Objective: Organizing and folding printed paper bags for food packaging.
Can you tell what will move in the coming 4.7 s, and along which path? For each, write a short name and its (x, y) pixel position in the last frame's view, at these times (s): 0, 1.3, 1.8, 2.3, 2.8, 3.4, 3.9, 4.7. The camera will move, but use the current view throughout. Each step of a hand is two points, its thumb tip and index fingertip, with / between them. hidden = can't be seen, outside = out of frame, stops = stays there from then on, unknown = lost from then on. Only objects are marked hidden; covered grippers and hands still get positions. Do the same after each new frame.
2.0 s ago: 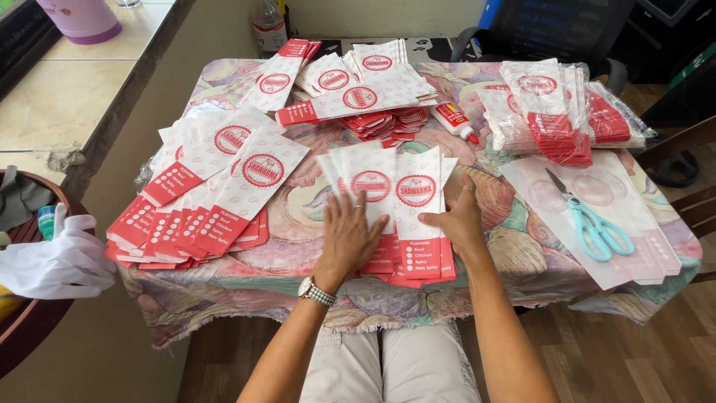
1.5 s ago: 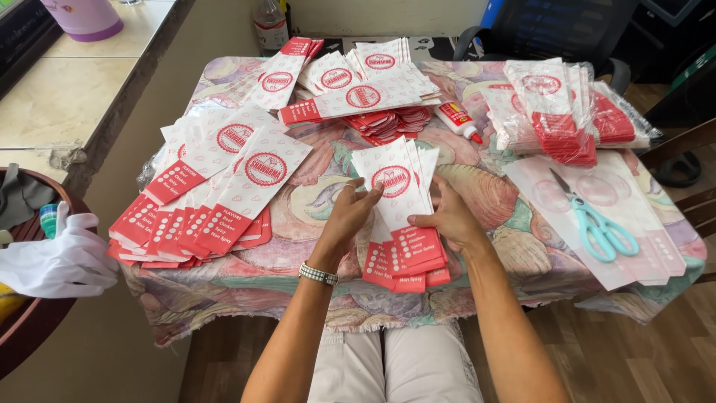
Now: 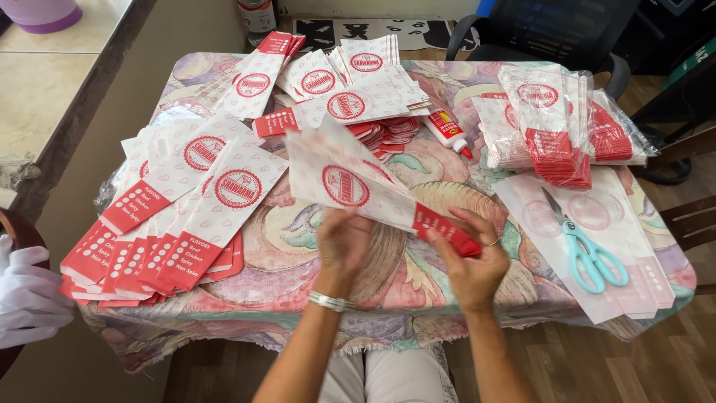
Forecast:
small stack of red-and-white shawarma bags: (380, 193) (373, 248) (375, 243) (374, 247) (372, 256) stops
left hand: (354, 212)/(347, 188) (330, 242)/(314, 211) (331, 252)/(309, 210) (334, 261)/(316, 216) stops
right hand: (428, 239)/(455, 214) (470, 265)/(469, 246) (477, 256)/(483, 238) (465, 258)/(464, 248) (461, 265)/(465, 256) (464, 255)/(467, 246) (469, 251)/(473, 235) (468, 251)/(471, 242)

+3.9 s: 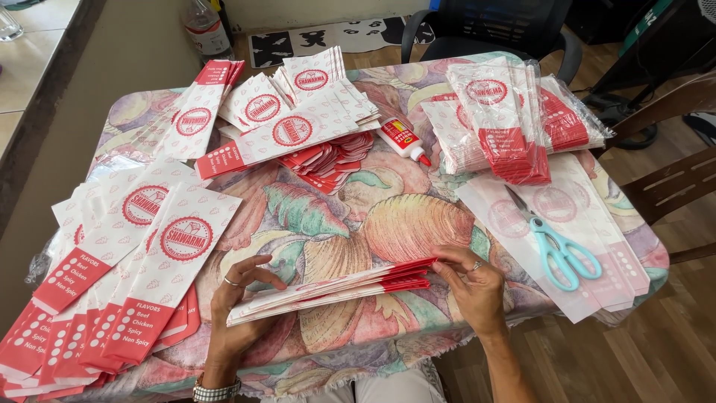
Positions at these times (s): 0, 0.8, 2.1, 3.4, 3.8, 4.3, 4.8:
left hand: (293, 302)/(269, 259) (293, 301)/(268, 260) (283, 299)/(265, 257) (288, 300)/(266, 258) (288, 302)/(266, 259) (284, 299)/(266, 258) (280, 298)/(265, 258)
right hand: (435, 268)/(436, 251) (433, 268)/(435, 258) (440, 269)/(434, 258) (432, 260)/(424, 251) (430, 259)/(422, 243) (424, 261)/(419, 251) (424, 259)/(421, 249)

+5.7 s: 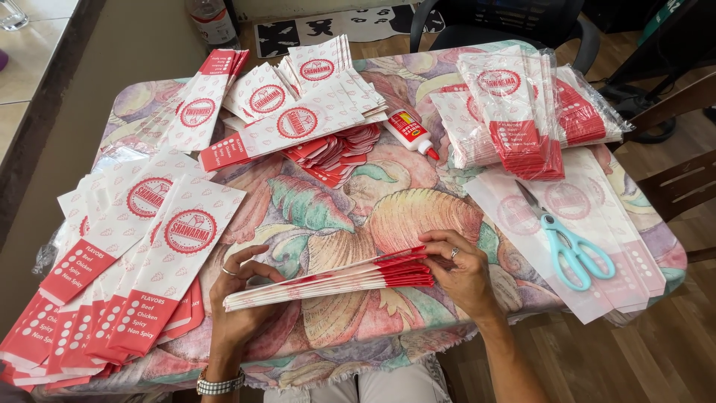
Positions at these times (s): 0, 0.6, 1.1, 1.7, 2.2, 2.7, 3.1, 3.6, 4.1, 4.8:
small stack of red-and-white shawarma bags: (331, 280) (330, 276) (329, 277) (328, 268) (330, 269) (347, 360) outside outside outside outside
left hand: (286, 291)/(266, 250) (282, 285)/(264, 249) (290, 284)/(264, 245) (290, 284)/(270, 253) (289, 283)/(276, 258) outside/(235, 292) outside outside outside outside
right hand: (421, 260)/(419, 250) (430, 263)/(427, 236) (414, 283)/(415, 265) (413, 275)/(418, 233) (420, 268)/(412, 252) (462, 314)/(463, 293) outside/(406, 391) (398, 399)/(397, 398) (510, 353)/(503, 336) outside

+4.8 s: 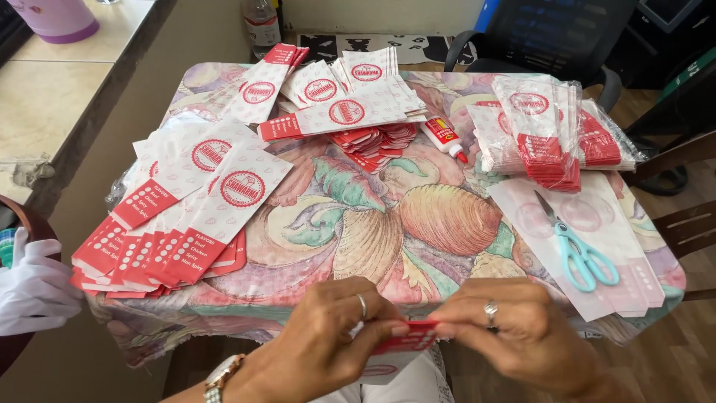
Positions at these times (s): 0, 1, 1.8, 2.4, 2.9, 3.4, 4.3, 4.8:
small stack of red-and-white shawarma bags: (392, 351) (373, 244) (377, 256) (375, 263) (363, 236) (332, 223) (296, 222) (298, 223)
large fanned pile of shawarma bags: (181, 213) (181, 213) (181, 213) (181, 213) (181, 213) (179, 211) (202, 212) (204, 210)
left hand: (404, 323)/(396, 326) (320, 248)/(310, 209) (332, 254)/(335, 230) (325, 258)/(327, 231) (252, 225)/(225, 176) (211, 217)/(132, 180) (215, 216)/(119, 183) (205, 209)/(159, 206)
right hand: (433, 330)/(425, 321) (425, 265)/(432, 239) (436, 261)/(433, 253) (433, 277)/(431, 251) (408, 267)/(389, 241) (346, 260)/(345, 232) (306, 259)/(304, 232) (307, 257)/(305, 233)

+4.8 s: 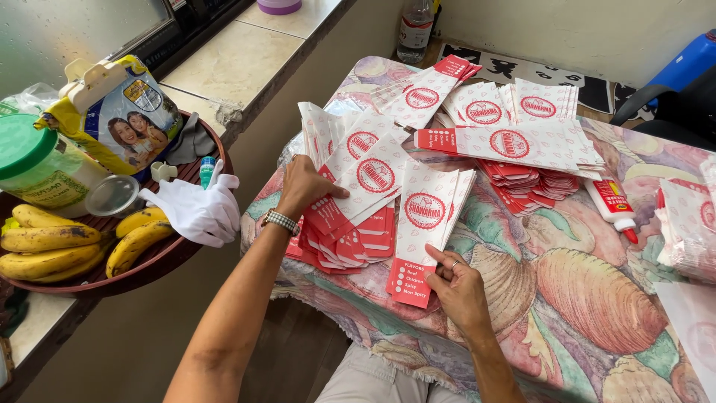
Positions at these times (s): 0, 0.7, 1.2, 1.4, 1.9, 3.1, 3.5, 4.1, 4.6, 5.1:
small stack of red-and-white shawarma bags: (425, 235) (425, 234) (425, 227) (390, 200) (398, 213) (378, 223) (384, 217) stops
large fanned pile of shawarma bags: (349, 193) (355, 193) (313, 167) (306, 160) (348, 186) stops
flat stack of shawarma bags: (506, 144) (506, 144) (506, 144) (506, 144) (506, 144) (506, 144) (506, 144) (501, 136) (516, 131) (507, 135)
left hand: (350, 192)/(315, 176) (349, 200)/(323, 174) (308, 174)/(304, 183) (299, 160)/(300, 175) (334, 188)/(314, 161) (335, 200)/(331, 147) (338, 211)/(349, 187) (357, 214)/(366, 193) (365, 221)/(372, 198) (366, 234)/(371, 208)
right hand: (427, 273)/(431, 248) (429, 280)/(430, 248) (418, 277)/(430, 244) (371, 251)/(386, 218) (383, 253)/(394, 221) (354, 249)/(387, 212) (455, 186)/(460, 168) (467, 135)/(465, 146) (467, 127)/(485, 116) (456, 62)/(497, 51)

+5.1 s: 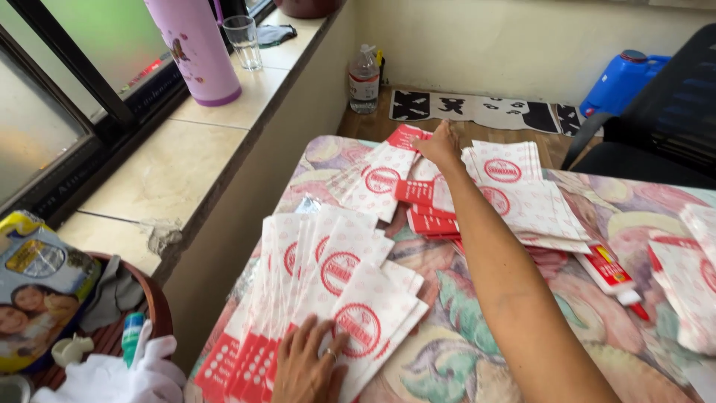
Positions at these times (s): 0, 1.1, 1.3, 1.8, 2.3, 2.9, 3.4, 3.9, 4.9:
large fanned pile of shawarma bags: (308, 313) (314, 311) (314, 312) (304, 314) (296, 323) stops
narrow bundle of shawarma bags: (386, 171) (491, 181) (516, 183) (501, 188) (503, 191) (503, 191) (503, 191) (503, 191) hidden
single red-and-white shawarma bag: hidden hidden hidden hidden (472, 392) outside outside outside outside
single red-and-white shawarma bag: hidden hidden hidden hidden (384, 362) (384, 362) (384, 362) (384, 362) (524, 400)
left hand: (345, 365)/(346, 332) (341, 366)/(342, 331) (341, 370)/(342, 335) (345, 369)/(352, 328) outside/(471, 350) outside outside outside outside

